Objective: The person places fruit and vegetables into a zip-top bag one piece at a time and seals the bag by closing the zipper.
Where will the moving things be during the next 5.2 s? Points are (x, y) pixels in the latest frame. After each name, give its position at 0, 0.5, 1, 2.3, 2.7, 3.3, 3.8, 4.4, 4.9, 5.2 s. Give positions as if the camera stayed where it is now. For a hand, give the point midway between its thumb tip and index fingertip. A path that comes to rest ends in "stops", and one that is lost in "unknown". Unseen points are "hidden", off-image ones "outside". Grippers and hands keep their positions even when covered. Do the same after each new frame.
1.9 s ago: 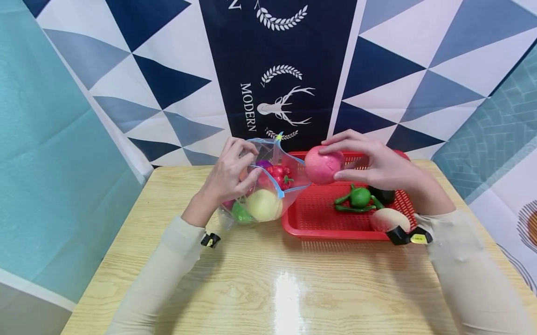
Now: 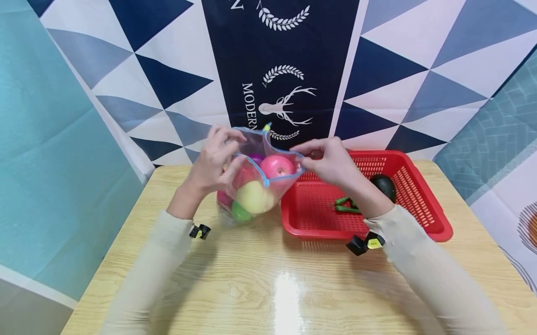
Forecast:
clear zip-top bag with blue zipper: (256, 179) (244, 173) (244, 167) (259, 185) stops
pink-red apple: (278, 169) (254, 165) (258, 168) (267, 171) stops
green lime: (361, 198) (361, 198) (361, 198) (361, 198) (363, 201) (361, 200) (351, 182) (330, 165) (304, 153) (293, 169)
left hand: (248, 157) (217, 139) (227, 136) (257, 171) (258, 171) stops
right hand: (303, 157) (286, 129) (288, 143) (348, 184) (359, 198) (363, 201) (355, 181) (334, 163) (312, 155) (301, 176)

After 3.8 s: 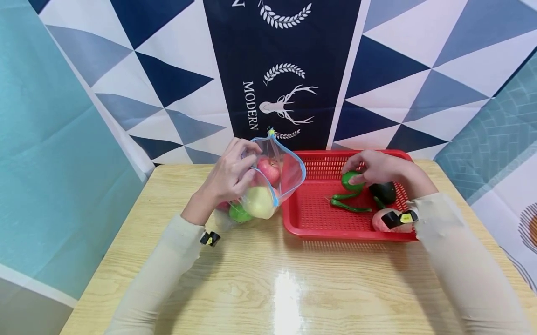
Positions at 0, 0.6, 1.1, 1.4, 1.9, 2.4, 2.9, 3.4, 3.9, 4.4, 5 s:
green lime: (352, 181) (331, 165) (305, 152) (294, 168) (276, 180) stops
pair of green chili peppers: (347, 202) (347, 202) (347, 202) (347, 202) (347, 202) (347, 202) (347, 202) (346, 202) (347, 201) (342, 197) (333, 174)
right hand: (356, 180) (335, 163) (313, 154) (302, 175) (307, 176) (329, 167) (337, 191) (344, 201) (348, 206) (344, 197) (336, 173)

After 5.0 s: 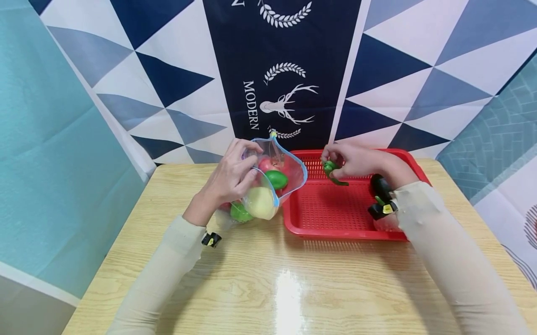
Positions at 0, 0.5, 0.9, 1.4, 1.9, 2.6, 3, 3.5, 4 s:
pair of green chili peppers: (333, 174) (325, 152) (320, 147) (296, 158) (274, 169) hidden hidden hidden hidden
right hand: (337, 173) (334, 150) (329, 144) (313, 155) (287, 167) (309, 164) (331, 156) (352, 180) (374, 180)

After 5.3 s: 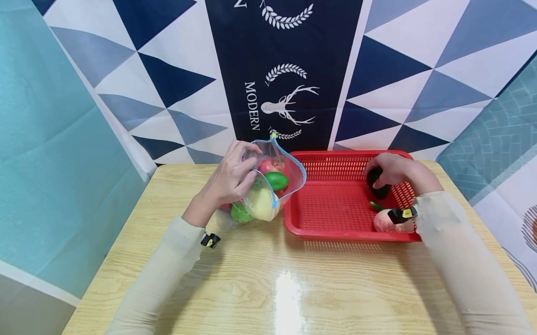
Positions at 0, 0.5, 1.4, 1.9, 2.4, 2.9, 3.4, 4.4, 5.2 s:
dark avocado: (378, 182) (360, 172) (332, 154) (312, 153) (285, 163) (275, 165) (272, 162) stops
right hand: (380, 181) (364, 171) (337, 152) (321, 154) (291, 165) (287, 170) (298, 166) (358, 190) (379, 202)

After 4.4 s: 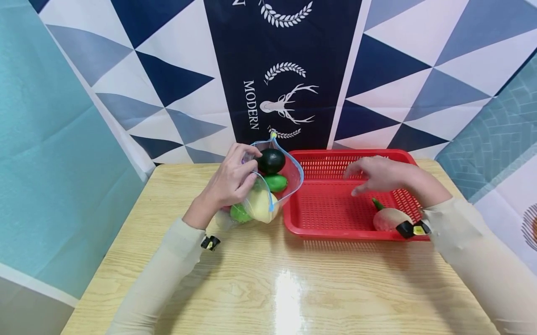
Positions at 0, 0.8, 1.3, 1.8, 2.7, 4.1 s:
small green cucumber: (378, 205) (378, 205) (380, 204) (382, 194) (350, 167) (295, 178)
right hand: (357, 189) (378, 201) (383, 207) (384, 186) (366, 153) (306, 163)

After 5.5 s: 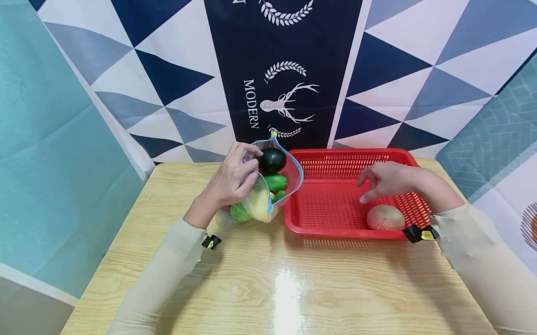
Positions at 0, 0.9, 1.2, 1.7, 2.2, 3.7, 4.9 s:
dark avocado: (272, 160) (272, 160) (272, 160) (272, 160) (272, 160) (272, 160) (248, 143)
pale pink peach: (386, 219) (387, 219) (383, 214) (357, 201) (322, 172) (279, 193) (240, 164)
left hand: (262, 174) (263, 174) (263, 173) (264, 173) (263, 174) (260, 175) (232, 150)
right hand: (371, 196) (387, 218) (383, 213) (359, 202) (333, 175) (303, 186) (269, 148)

